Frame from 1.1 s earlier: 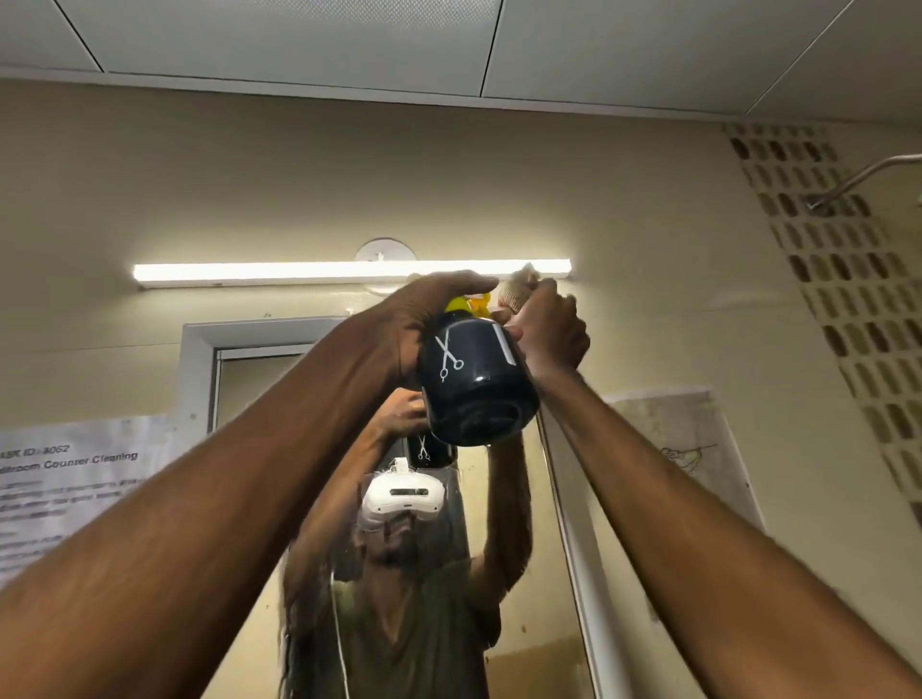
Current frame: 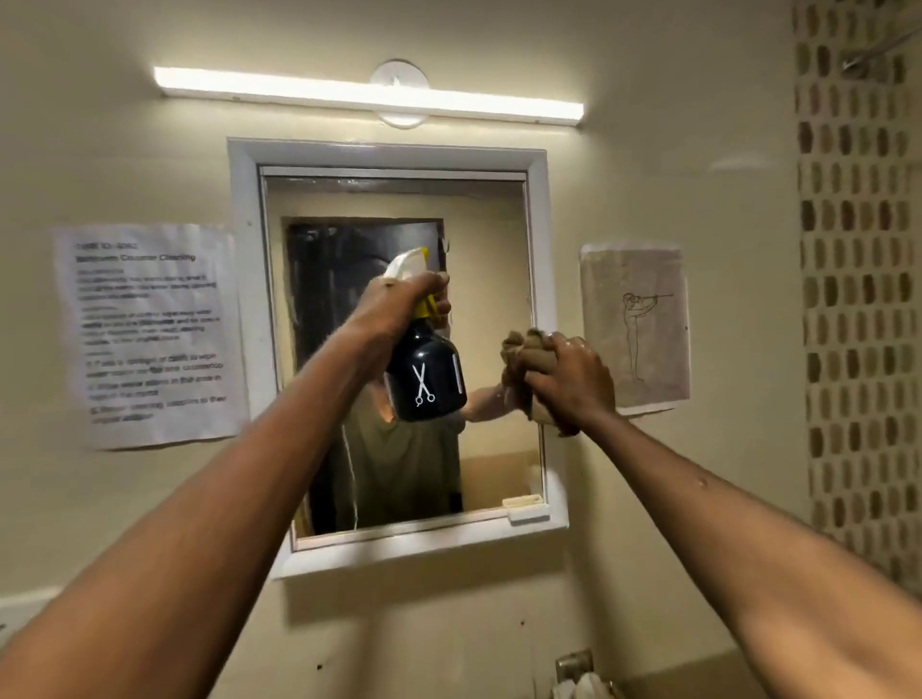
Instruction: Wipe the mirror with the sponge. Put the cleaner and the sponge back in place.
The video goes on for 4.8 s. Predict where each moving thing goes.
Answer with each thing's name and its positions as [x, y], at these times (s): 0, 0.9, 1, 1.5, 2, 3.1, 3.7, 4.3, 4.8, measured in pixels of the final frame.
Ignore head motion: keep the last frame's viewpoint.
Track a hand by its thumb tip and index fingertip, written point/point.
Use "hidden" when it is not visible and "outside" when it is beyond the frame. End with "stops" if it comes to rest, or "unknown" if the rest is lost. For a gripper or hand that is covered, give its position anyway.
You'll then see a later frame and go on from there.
black spray bottle: [422, 353] [447, 467] [442, 481] [444, 555] outside outside outside outside outside
brown cleaning cloth (sponge): [539, 372] [514, 381] [507, 392] [522, 478] outside outside outside outside outside
left hand: [449, 282]/[447, 288] [455, 365]/[456, 377] [449, 371]/[449, 384] [440, 428]/[450, 437] [424, 663]/[410, 676] outside outside outside outside
right hand: [527, 370]/[540, 346] [465, 355]/[478, 335] [455, 370]/[464, 350] [445, 411]/[454, 409] [465, 620]/[464, 598] outside outside outside outside

